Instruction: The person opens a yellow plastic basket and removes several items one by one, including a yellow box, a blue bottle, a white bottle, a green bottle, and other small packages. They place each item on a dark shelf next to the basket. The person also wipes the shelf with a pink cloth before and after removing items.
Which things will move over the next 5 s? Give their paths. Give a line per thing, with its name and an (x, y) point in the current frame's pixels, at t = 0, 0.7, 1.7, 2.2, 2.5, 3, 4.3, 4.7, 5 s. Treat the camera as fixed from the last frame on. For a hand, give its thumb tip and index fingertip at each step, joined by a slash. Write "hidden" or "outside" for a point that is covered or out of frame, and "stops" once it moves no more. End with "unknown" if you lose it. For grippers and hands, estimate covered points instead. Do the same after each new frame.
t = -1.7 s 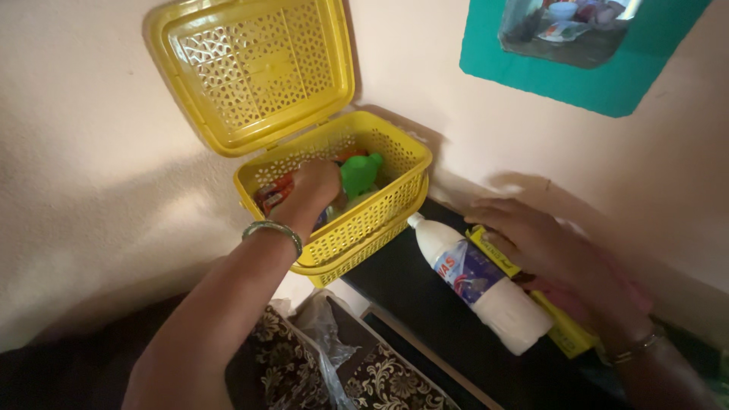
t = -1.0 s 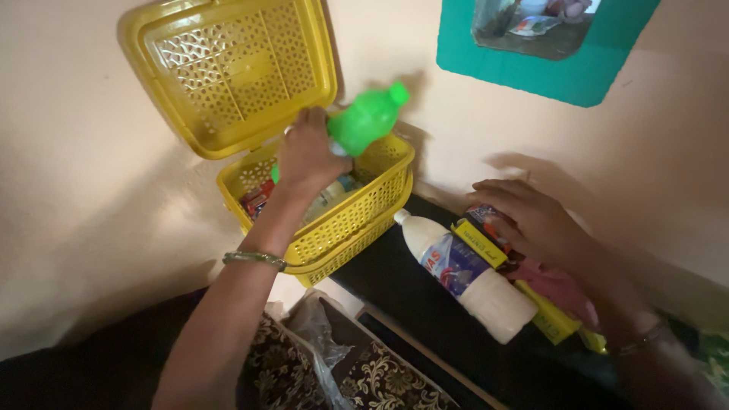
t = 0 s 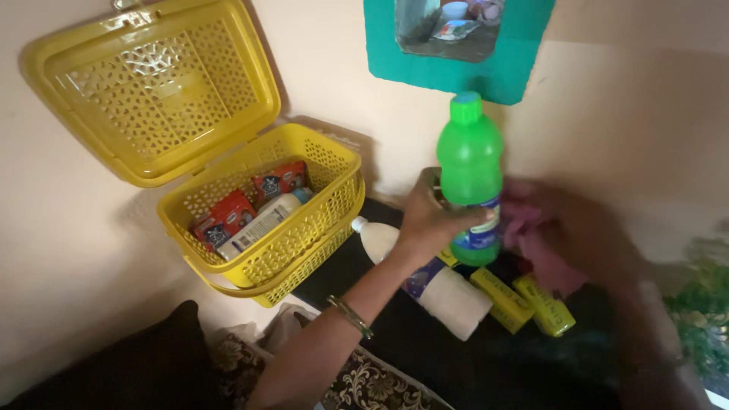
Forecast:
green plastic bottle: (472, 186) (571, 209) (615, 255) (555, 288) stops
pink cloth: (538, 241) (621, 174) (680, 186) (653, 219) (471, 251) (512, 315) (449, 385) stops
red Surf soap packet: (280, 181) (280, 181) (280, 181) (280, 181) (280, 181) (280, 181) (280, 181) (280, 181) (301, 189)
left hand: (490, 216)/(457, 176) (569, 253)/(543, 202) (618, 300)/(612, 241) (575, 287)/(569, 220) (453, 264)/(455, 235) (290, 232)/(281, 209) (298, 248)/(289, 251) (282, 199)/(275, 208) (280, 179)/(279, 180)
right hand: (528, 216)/(519, 196) (605, 206)/(639, 166) (659, 230)/(670, 224) (616, 231)/(623, 214) (501, 254)/(499, 230) (489, 307)/(506, 305) (331, 229)/(311, 197) (340, 220)/(334, 209) (346, 221)/(338, 211)

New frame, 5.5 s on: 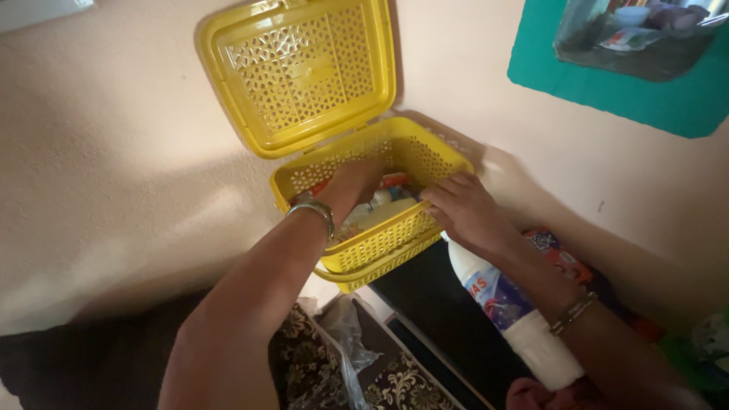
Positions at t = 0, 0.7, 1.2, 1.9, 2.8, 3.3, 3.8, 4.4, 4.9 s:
red Surf soap packet: (387, 182) (403, 149) (455, 178) (457, 181) (572, 247) (596, 262) (612, 277) (630, 294) (630, 294)
red Surf soap packet: (332, 197) (332, 197) (332, 197) hidden (513, 248) (573, 291) (561, 289) (552, 294) (552, 294)
white bottle with purple label: (513, 312) (513, 312) (513, 312) (513, 312) (513, 312) (513, 312) (513, 312) (498, 305) (497, 302)
left hand: (365, 190)/(371, 180) (378, 128)/(377, 132) (390, 136)/(378, 138) (360, 184)/(352, 174) (503, 221)/(498, 204) (562, 265)/(552, 253) (525, 272)/(539, 254) (364, 186)/(361, 179) (346, 181)/(345, 180)
right hand: (431, 214)/(425, 198) (434, 204)/(436, 163) (467, 186)/(467, 164) (467, 191)/(471, 164) (589, 246)/(593, 220) (589, 269)/(597, 249) (608, 281)/(602, 267) (479, 379)/(450, 330) (477, 368)/(448, 323)

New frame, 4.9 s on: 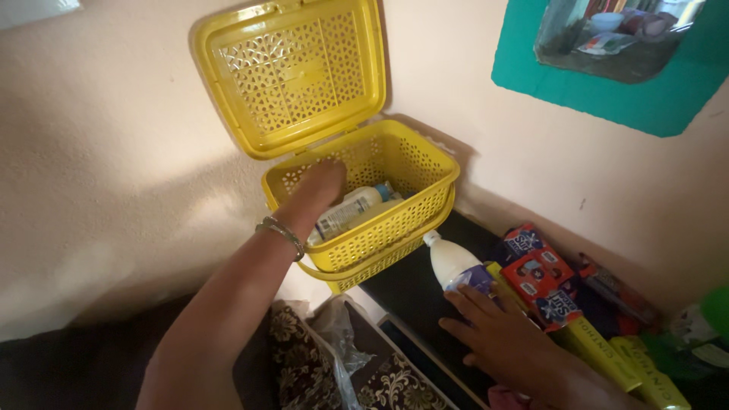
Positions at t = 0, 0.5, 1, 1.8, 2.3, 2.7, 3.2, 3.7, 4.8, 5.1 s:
red Surf soap packet: hidden hidden (390, 157) (562, 249) (556, 283) (550, 280) hidden hidden hidden hidden
yellow liquid bottle with dark blue cap: (374, 213) (374, 213) (374, 213) (374, 213) (374, 213) (374, 212) (374, 210) (374, 203) (513, 143) (581, 201)
white bottle with purple label: (487, 301) (488, 300) (495, 314) stops
left hand: (337, 183)/(336, 182) (328, 210)/(329, 203) (388, 153)/(386, 125) (549, 238)/(545, 221) (367, 181)/(366, 175) (363, 201)/(353, 199) (398, 188)/(394, 200) (401, 190)/(394, 167) (510, 145)/(504, 63) (598, 199)/(577, 133)
right hand: (469, 366)/(440, 322) (470, 363)/(440, 320) (476, 312)/(461, 273) (549, 271)/(557, 210) (554, 286)/(537, 240) (545, 287)/(532, 242) (524, 282)/(509, 251) (514, 293)/(495, 257) (504, 302)/(501, 265) (542, 264)/(620, 185)

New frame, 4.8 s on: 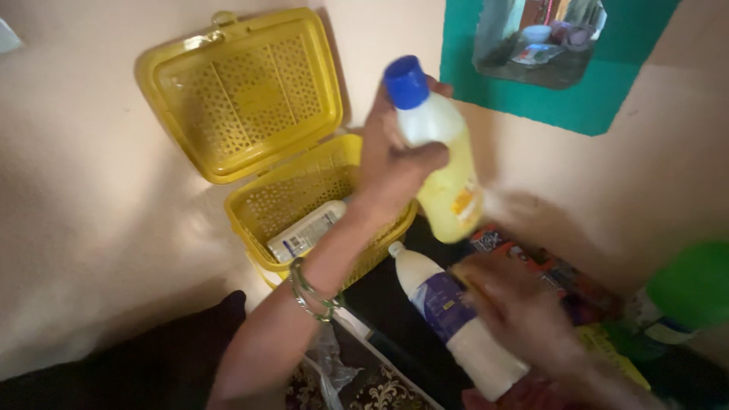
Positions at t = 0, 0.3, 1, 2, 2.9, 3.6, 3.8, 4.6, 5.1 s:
yellow liquid bottle with dark blue cap: (439, 154) (518, 200) (515, 239) (526, 255) (537, 271) (531, 280) stops
white bottle with light blue cap: (309, 230) (309, 230) (309, 230) (309, 230) (309, 230) (309, 230) (309, 230) (313, 238) (325, 215)
left hand: (448, 152)/(434, 76) (537, 196)/(514, 136) (450, 275)/(441, 248) (440, 277)/(443, 255) (423, 280)/(421, 259) (348, 192)/(358, 185) (315, 209)/(312, 196) (313, 255)/(315, 232) (319, 235)/(329, 197)
right hand: (467, 302)/(460, 266) (497, 262)/(556, 182) (518, 281)/(527, 203) (506, 280)/(515, 203) (474, 281)/(476, 227) (423, 293)/(412, 243) (419, 293)/(407, 245) stops

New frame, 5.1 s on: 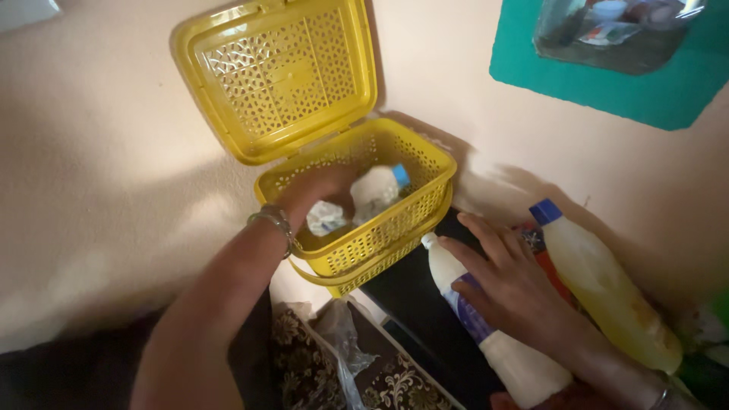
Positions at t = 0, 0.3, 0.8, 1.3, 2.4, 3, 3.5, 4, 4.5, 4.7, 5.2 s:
yellow plastic basket with lid: (355, 196) (355, 196) (355, 196) (355, 196) (355, 196) (355, 196) (349, 198) (353, 198) (347, 200) (346, 203) (341, 227)
white bottle with light blue cap: (357, 199) (361, 138) (474, 112) (503, 181) (471, 209) stops
left hand: (347, 218)/(359, 180) (362, 171)/(355, 119) (489, 174)/(454, 104) (510, 205)/(477, 161) (469, 190)/(470, 152) (288, 155)/(272, 129) (280, 171)/(259, 143) (263, 175)/(238, 156) (250, 159)/(254, 149) (254, 162)/(252, 153) (247, 202)/(257, 192)
right hand: (456, 288)/(447, 239) (463, 275)/(457, 225) (528, 237)/(539, 175) (564, 219)/(584, 161) (525, 239)/(533, 186) (420, 252)/(403, 200) (412, 252)/(382, 212) (415, 252)/(395, 221) (416, 252)/(401, 218) (415, 249)/(400, 217) (406, 244)/(400, 230)

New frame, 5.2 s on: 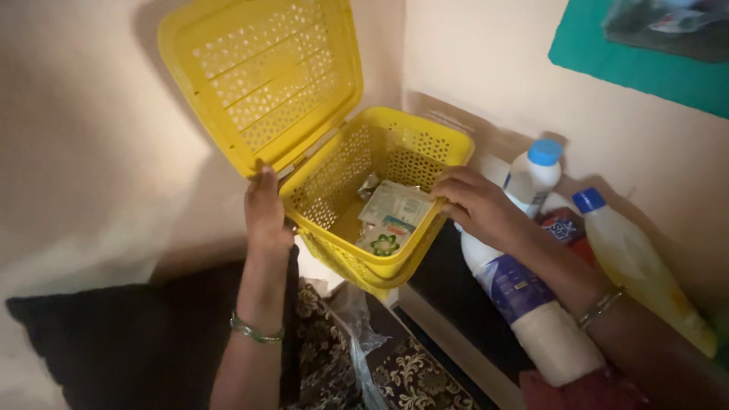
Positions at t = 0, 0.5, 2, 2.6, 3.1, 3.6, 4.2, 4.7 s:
yellow plastic basket with lid: (374, 191) (325, 254) (331, 252) (341, 353) outside outside (404, 403) (404, 398)
left hand: (266, 166)/(274, 155) (220, 243)/(225, 221) (251, 284)/(274, 269) outside/(278, 395) outside outside outside outside/(359, 389)
right hand: (440, 209)/(434, 194) (398, 258)/(387, 239) (418, 302)/(403, 239) (462, 400)/(425, 343) outside/(399, 403) (415, 394)/(405, 388) (421, 365)/(422, 357) (422, 369)/(428, 330)

